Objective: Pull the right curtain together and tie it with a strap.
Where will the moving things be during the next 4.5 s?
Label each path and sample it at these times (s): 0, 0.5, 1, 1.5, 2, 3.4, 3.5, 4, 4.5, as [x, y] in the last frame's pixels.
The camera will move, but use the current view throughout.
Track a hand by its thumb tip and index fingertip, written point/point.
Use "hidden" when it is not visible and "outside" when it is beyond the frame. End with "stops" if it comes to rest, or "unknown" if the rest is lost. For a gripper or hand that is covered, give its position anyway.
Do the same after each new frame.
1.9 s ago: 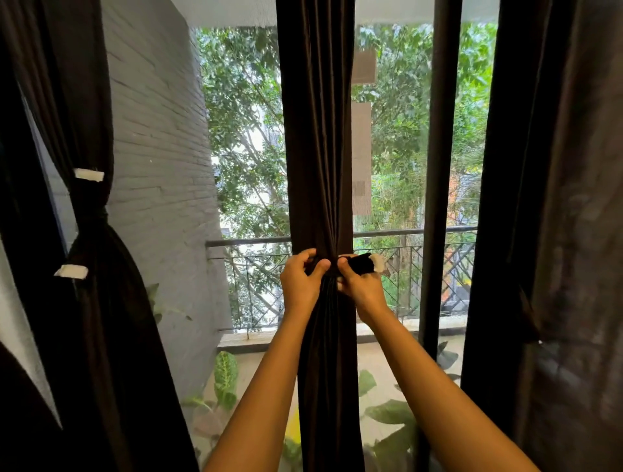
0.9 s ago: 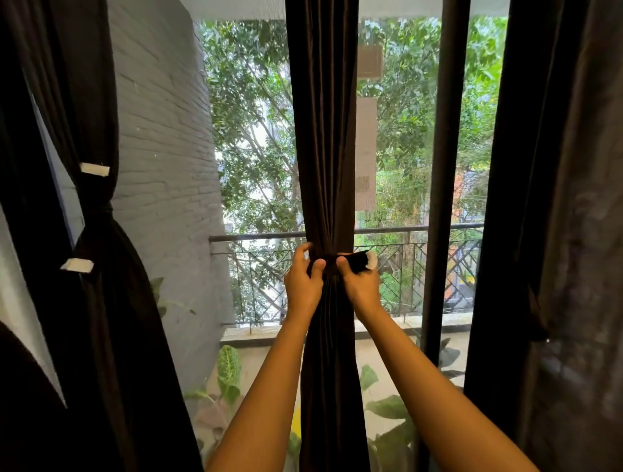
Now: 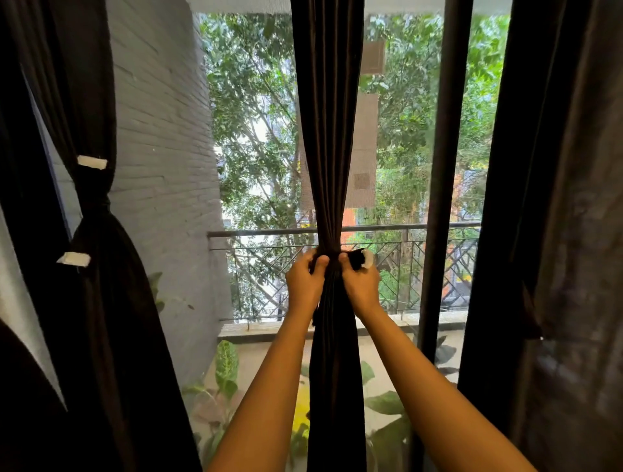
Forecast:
left hand: [323, 254]/[320, 249] [327, 255]/[324, 264] [322, 259]/[317, 268] [327, 262]/[319, 265] [333, 257]/[306, 264] [325, 252]/[325, 251] [329, 239]/[333, 254] [349, 279]/[355, 275] [357, 269]/[363, 266]

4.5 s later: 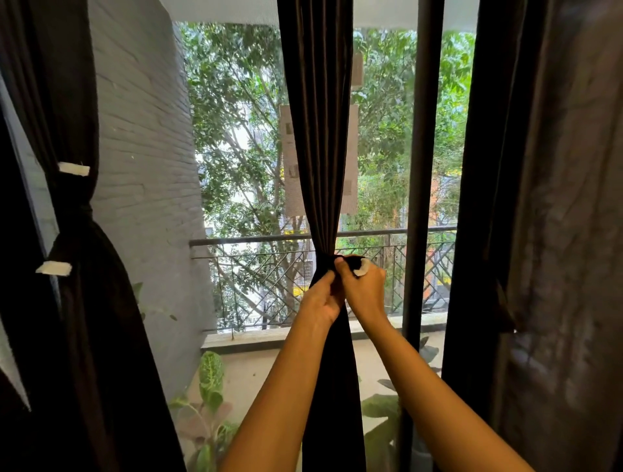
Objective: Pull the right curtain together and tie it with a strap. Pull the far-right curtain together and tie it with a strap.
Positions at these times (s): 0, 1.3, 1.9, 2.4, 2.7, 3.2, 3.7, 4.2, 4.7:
dark brown curtain: [322, 214] [320, 216] [324, 213] [324, 213] [325, 213] [322, 214] [321, 214] [313, 200] [313, 200]
left hand: [340, 271]/[346, 267] [323, 266]/[324, 273] [324, 274]/[325, 277] [321, 274]/[323, 276] [324, 275]/[328, 276] [332, 282]/[314, 275] [332, 291]/[312, 283] [328, 274]/[306, 272] [415, 273]/[400, 268]
right hand: [338, 255]/[333, 266] [323, 278]/[327, 293] [321, 248]/[321, 270] [322, 269]/[326, 274] [330, 273]/[331, 276] [335, 253]/[338, 260] [335, 227]/[342, 227] [356, 222]/[351, 239] [432, 238]/[435, 255]

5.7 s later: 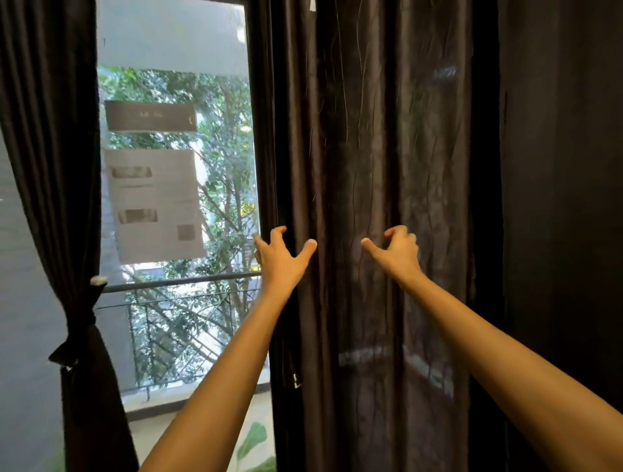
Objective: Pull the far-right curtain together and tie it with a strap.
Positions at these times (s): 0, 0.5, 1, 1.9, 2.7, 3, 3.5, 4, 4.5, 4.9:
dark brown curtain: [380, 263] [380, 263] [374, 207] [379, 207] [308, 208] [312, 213] [333, 231] [305, 235] [306, 247] [315, 251]
left hand: [313, 240]/[284, 227] [321, 153]/[293, 147] [288, 115]/[282, 113] [298, 129]/[288, 110] [256, 109]/[254, 112] [265, 141]/[257, 126] [298, 181]/[291, 172] [294, 240]/[288, 239] [302, 288]/[299, 289] [305, 299]/[309, 298]
right hand: [362, 240]/[385, 235] [363, 169]/[396, 146] [367, 130]/[368, 116] [343, 129]/[363, 107] [266, 98]/[267, 91] [288, 126]/[291, 106] [326, 184]/[338, 154] [311, 246]/[313, 226] [311, 296]/[306, 281] [305, 315]/[308, 295]

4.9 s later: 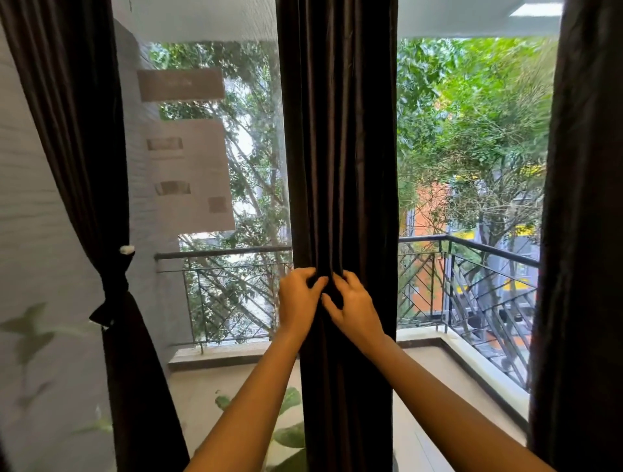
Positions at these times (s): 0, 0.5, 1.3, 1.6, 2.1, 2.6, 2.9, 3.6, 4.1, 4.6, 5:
dark strap with white tips: [316, 298] [316, 298] hidden hidden hidden hidden hidden hidden hidden [332, 348] [378, 341]
left hand: [325, 276]/[329, 275] [327, 279]/[326, 279] [329, 296]/[321, 284] [338, 295]/[332, 286] [335, 296]/[333, 293] [344, 292]/[339, 288] [335, 293]/[332, 292] [338, 295]/[336, 291] [338, 293]/[338, 290] [325, 296]/[342, 287] [350, 300]/[342, 286]
right hand: [324, 293]/[330, 271] [326, 304]/[326, 288] [332, 314]/[332, 292] [337, 325]/[334, 296] [337, 346]/[338, 309] [339, 351]/[336, 332] [393, 300]/[406, 287] [355, 303]/[348, 287] [351, 308]/[344, 292] [341, 326]/[346, 292] [349, 318]/[349, 290]

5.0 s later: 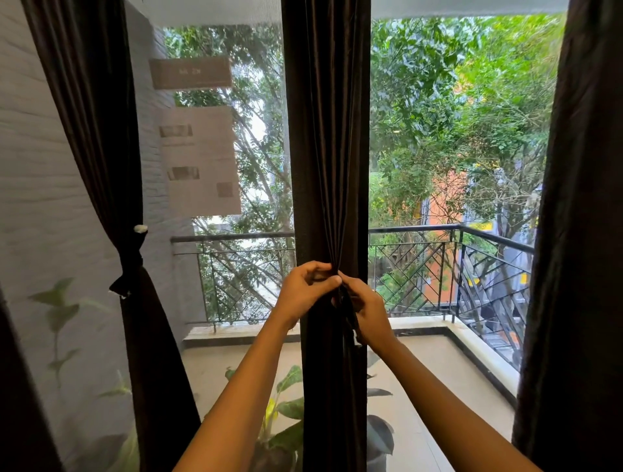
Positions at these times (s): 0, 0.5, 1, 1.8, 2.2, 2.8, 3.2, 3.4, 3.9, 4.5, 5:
dark strap with white tips: [347, 309] [340, 292] [347, 277] [344, 276] [339, 274] stops
left hand: [339, 280]/[333, 267] [320, 277]/[330, 267] [326, 275]/[330, 268] [326, 276]/[325, 276] [323, 275]/[320, 264] [323, 278]/[325, 276] [328, 276]/[328, 269] [330, 276]/[331, 275] stops
right hand: [337, 296]/[339, 271] [346, 282]/[335, 278] [367, 256]/[338, 271] [335, 276]/[334, 277] [335, 274]/[337, 269] [338, 276]/[339, 281] [341, 276]/[342, 278] stops

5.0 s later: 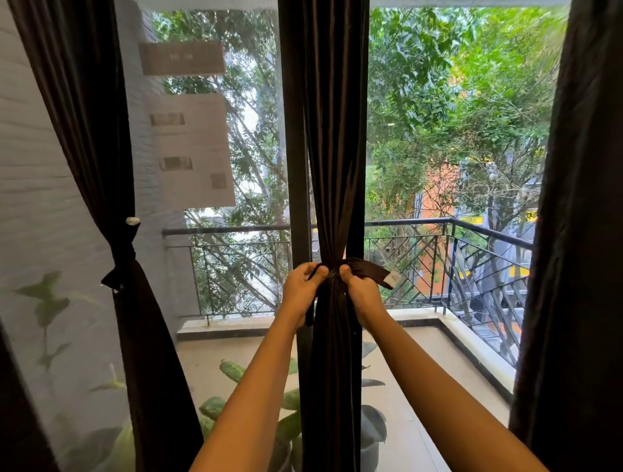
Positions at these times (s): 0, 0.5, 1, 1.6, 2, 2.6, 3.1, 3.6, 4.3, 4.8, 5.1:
dark brown curtain: [334, 212] [337, 213] [336, 212] [340, 210] [340, 213] [339, 211] [337, 213] [333, 214] [335, 209] [352, 210] [333, 211]
left hand: [327, 268]/[327, 267] [320, 260]/[321, 257] [322, 263]/[328, 258] [322, 263]/[319, 263] [351, 278]/[357, 284] [345, 275]/[352, 269] [349, 275]/[348, 284] [342, 268]/[346, 280] [341, 276]/[345, 288] [351, 275]/[352, 285] [341, 277]/[342, 290]
right hand: [341, 265]/[338, 274] [344, 264]/[336, 267] [337, 272]/[331, 269] [344, 268]/[348, 262] [355, 270]/[357, 261] [351, 266]/[361, 262] [354, 277]/[355, 277] [340, 288]/[345, 291] [349, 247]/[332, 273] [348, 254]/[347, 264] [345, 271]/[337, 276]

